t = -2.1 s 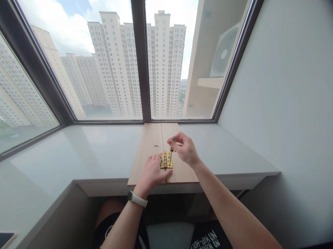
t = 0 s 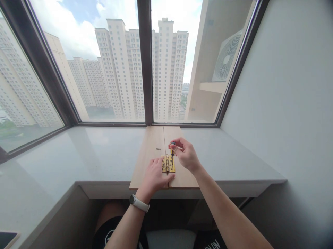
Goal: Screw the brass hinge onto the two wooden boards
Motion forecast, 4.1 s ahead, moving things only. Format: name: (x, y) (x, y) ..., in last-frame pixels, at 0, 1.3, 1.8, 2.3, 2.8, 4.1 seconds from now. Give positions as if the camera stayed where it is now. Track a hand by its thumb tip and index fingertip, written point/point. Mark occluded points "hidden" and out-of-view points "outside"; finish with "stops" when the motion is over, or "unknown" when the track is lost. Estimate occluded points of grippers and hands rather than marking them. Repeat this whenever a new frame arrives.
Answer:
yellow and black screwdriver: (172, 151) (172, 151) (173, 151) (173, 152) (174, 152) (193, 162)
left hand: (173, 174)/(166, 159) (173, 174)/(166, 159) (173, 175)/(166, 158) (173, 174)/(167, 158) (173, 175)/(166, 158) (158, 149)/(158, 149)
right hand: (171, 145)/(171, 145) (170, 146)/(170, 144) (171, 144)/(171, 144) (172, 146)/(167, 144) (172, 148)/(171, 145) (192, 155)/(189, 151)

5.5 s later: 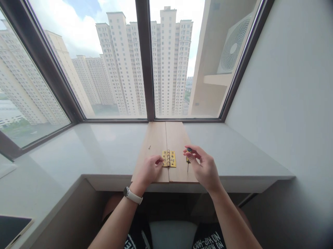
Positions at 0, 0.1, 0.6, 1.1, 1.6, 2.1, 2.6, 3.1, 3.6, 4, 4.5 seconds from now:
yellow and black screwdriver: (188, 158) (188, 158) (183, 158) (166, 149) (163, 147) (161, 148) (159, 147) (154, 147) stops
small metal screw: (163, 160) (163, 160) (163, 161) (159, 161) (157, 161) (156, 161) (155, 161) (152, 162) (154, 162) (154, 162) hidden
right hand: (188, 153)/(185, 148) (187, 153)/(184, 148) (184, 152)/(181, 146) (168, 145)/(166, 140) (165, 143)/(163, 139) (163, 144)/(161, 140) (160, 142)/(157, 139) (153, 139)/(147, 142) (151, 141)/(156, 138) (153, 137)/(150, 137) (151, 141)/(154, 137)

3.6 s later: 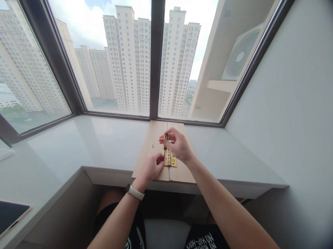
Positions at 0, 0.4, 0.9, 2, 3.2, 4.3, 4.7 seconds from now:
right hand: (160, 139)/(165, 137) (163, 135)/(158, 135) (161, 139)/(162, 136) (162, 140)/(165, 138) (162, 139)/(166, 138) (163, 139)/(168, 139) (168, 135)/(163, 136)

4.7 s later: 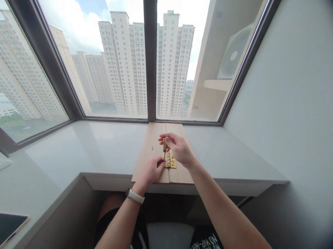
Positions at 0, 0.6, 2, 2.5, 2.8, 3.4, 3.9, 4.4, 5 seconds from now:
right hand: (164, 137)/(160, 138) (165, 138)/(161, 139) (164, 141)/(167, 142) (164, 140)/(163, 142) (164, 141)/(167, 142) (165, 140)/(168, 141) (164, 141)/(169, 142) (164, 141)/(167, 142) (164, 141)/(166, 142)

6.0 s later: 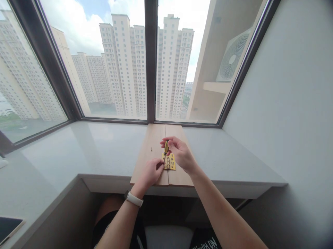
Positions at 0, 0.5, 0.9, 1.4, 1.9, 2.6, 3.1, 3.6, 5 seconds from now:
right hand: (168, 140)/(164, 141) (166, 141)/(165, 141) (166, 142)/(165, 144) (168, 139)/(163, 141) (166, 141)/(164, 141) (167, 141)/(163, 141) (166, 143)/(168, 141) (165, 143)/(170, 145) (165, 143)/(171, 144)

